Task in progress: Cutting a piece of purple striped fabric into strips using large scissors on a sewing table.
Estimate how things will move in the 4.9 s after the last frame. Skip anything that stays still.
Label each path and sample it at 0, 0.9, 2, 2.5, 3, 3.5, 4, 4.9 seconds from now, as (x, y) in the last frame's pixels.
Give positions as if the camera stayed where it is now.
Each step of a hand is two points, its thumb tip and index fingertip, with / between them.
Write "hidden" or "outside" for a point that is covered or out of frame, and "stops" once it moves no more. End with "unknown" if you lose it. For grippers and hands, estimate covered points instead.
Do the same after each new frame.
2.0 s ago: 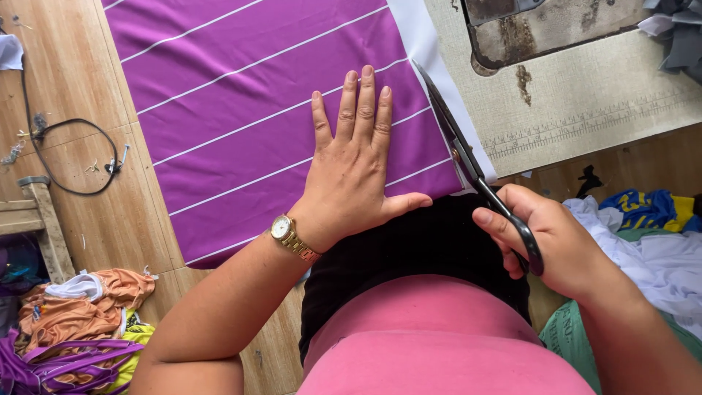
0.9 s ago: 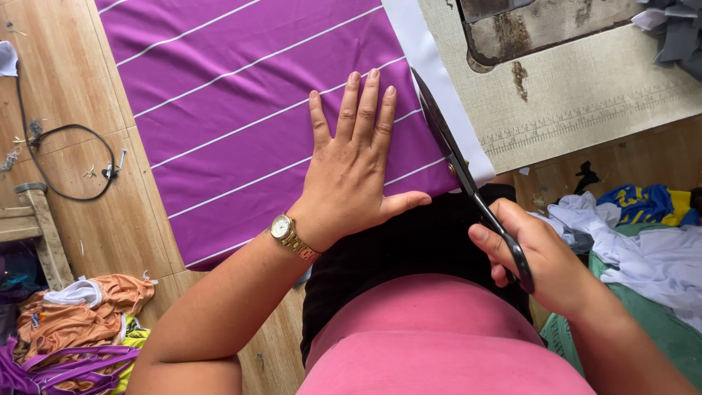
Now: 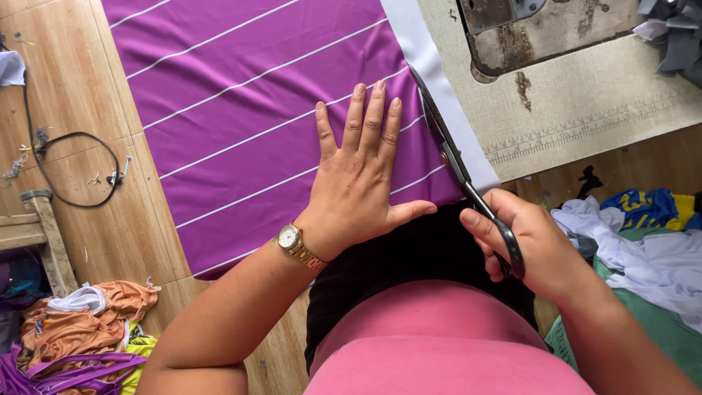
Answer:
large black scissors: (457, 167) (444, 132) (443, 97) (423, 71) (415, 46) (406, 21) (407, 6) outside
purple fabric with white stripes: (276, 113) (276, 111) (279, 94) (271, 93) stops
left hand: (441, 210)/(398, 102) (440, 211)/(401, 103) (425, 174)/(441, 108) (425, 175)/(442, 113) (426, 176)/(443, 113) (426, 175)/(444, 113) (427, 175)/(448, 111) (426, 177)/(450, 116)
right hand: (463, 215)/(489, 240) (449, 175)/(480, 198) (454, 127)/(473, 158) (428, 95)/(443, 132) (416, 56)/(430, 105) (398, 30)/(424, 74) outside/(408, 42) outside

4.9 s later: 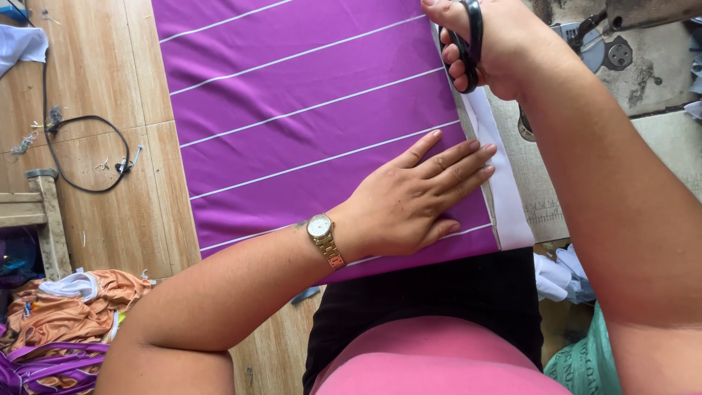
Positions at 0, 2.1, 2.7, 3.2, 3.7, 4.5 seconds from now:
large black scissors: (469, 31) (579, 310) (559, 307) (562, 297) (551, 311) (545, 302)
purple fabric with white stripes: (313, 115) (350, 112) (346, 107) (342, 103) (337, 129) (335, 135)
left hand: (462, 226)/(495, 170) (477, 134)/(476, 43) unknown
right hand: (425, 0)/(445, 37) (587, 360)/(620, 374) (569, 362)/(602, 361) (582, 367)/(589, 376) (561, 378)/(557, 382) (554, 369)/(574, 389)

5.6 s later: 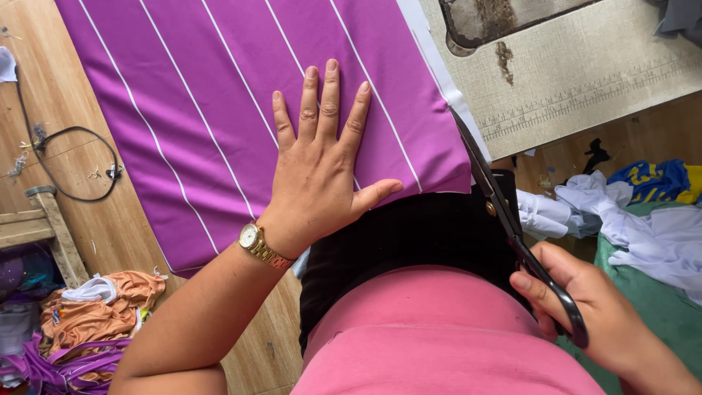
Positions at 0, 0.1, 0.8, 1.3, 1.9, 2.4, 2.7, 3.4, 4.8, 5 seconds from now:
large black scissors: (506, 217) (506, 217) (495, 192) (486, 179) (477, 167) (484, 154) (475, 150) (456, 123) (407, 32) (412, 28)
purple fabric with white stripes: (265, 97) (266, 98) (261, 96) (260, 99) (259, 101) (250, 82) (252, 93) (246, 86) (251, 94) (243, 80)
left hand: (409, 185)/(368, 85) (409, 188)/(368, 88) (410, 202)/(372, 105) (411, 217)/(375, 122) (414, 234)/(380, 136) (422, 221)/(459, 153) (431, 236)/(468, 163) (432, 242)/(464, 173) (431, 242)/(470, 174) (442, 233)/(471, 159)
right hand: (515, 279)/(538, 297) (517, 278)/(533, 294) (509, 251)/(524, 269) (502, 236)/(522, 257) (491, 220)/(511, 239) (505, 204)/(523, 230) (489, 206)/(509, 229) (466, 169)/(484, 192) (406, 65)/(439, 93) (413, 58)/(445, 89)

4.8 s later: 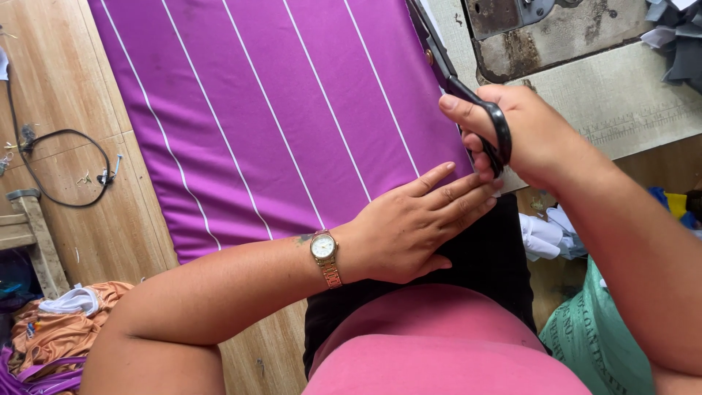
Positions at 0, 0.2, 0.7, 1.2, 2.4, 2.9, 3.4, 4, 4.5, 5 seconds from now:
large black scissors: (444, 68) (450, 65) (474, 88) (484, 139) (449, 63) (464, 58) (478, 120) (464, 87) (463, 80) (455, 52)
purple fabric with white stripes: (283, 115) (282, 103) (280, 84) (278, 97) (282, 106) (286, 83) (279, 97) (277, 96) (280, 98) (282, 100)
left hand: (453, 266)/(496, 202) (471, 260)/(500, 189) (458, 202)/(486, 126) (477, 263)/(499, 198) (478, 263)/(512, 201) (458, 166)/(474, 87) (479, 251)/(496, 183) (476, 250)/(499, 186) (477, 256)/(506, 191) (481, 261)/(510, 195)
right hand: (441, 98)/(470, 126) (448, 92)/(477, 123) (480, 110)/(496, 152) (491, 183)/(510, 207) (444, 92)/(475, 118) (468, 79)/(490, 118) (483, 154)/(490, 180) (466, 120)/(485, 156) (458, 109)/(482, 137) (447, 76)/(468, 114)

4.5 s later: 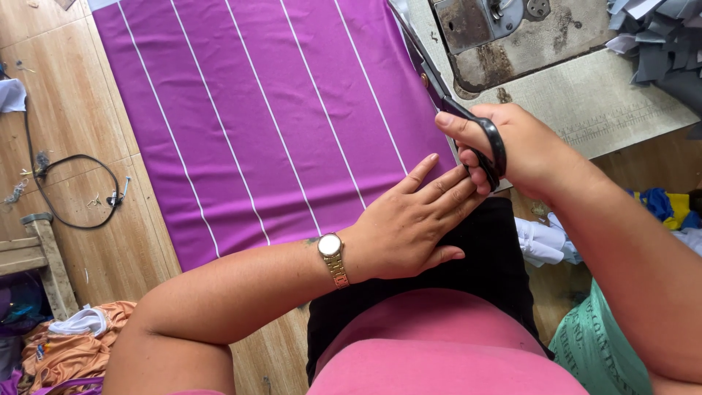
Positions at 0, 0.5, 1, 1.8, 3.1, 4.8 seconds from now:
large black scissors: (439, 91) (430, 66) (424, 45) (433, 62) (422, 26) (576, 251)
purple fabric with white stripes: (272, 115) (274, 117) (278, 114) (286, 121) (287, 122) hidden
left hand: (465, 256)/(488, 193) (468, 261)/(492, 195) (473, 263)/(495, 193) (444, 181)/(445, 106) (431, 142)/(432, 90) unknown
right hand: (437, 117)/(461, 142) (424, 88)/(447, 122) (416, 66)/(443, 94) (417, 68)/(429, 103) (400, 34)/(426, 61) (598, 315)/(611, 329)

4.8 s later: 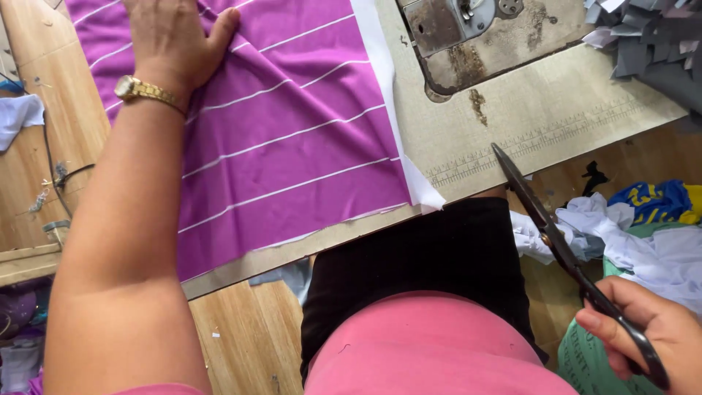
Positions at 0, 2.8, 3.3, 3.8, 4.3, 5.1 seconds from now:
large black scissors: (560, 248) (491, 239) (479, 224) (470, 221) (466, 232) (458, 224)
purple fabric with white stripes: hidden hidden (258, 130) (258, 136) (255, 144) (251, 147)
right hand: (581, 313)/(595, 328) (507, 299)/(521, 309) (496, 279)/(517, 293) (485, 274)/(512, 296) (479, 290)/(497, 300) (469, 283)/(483, 292)

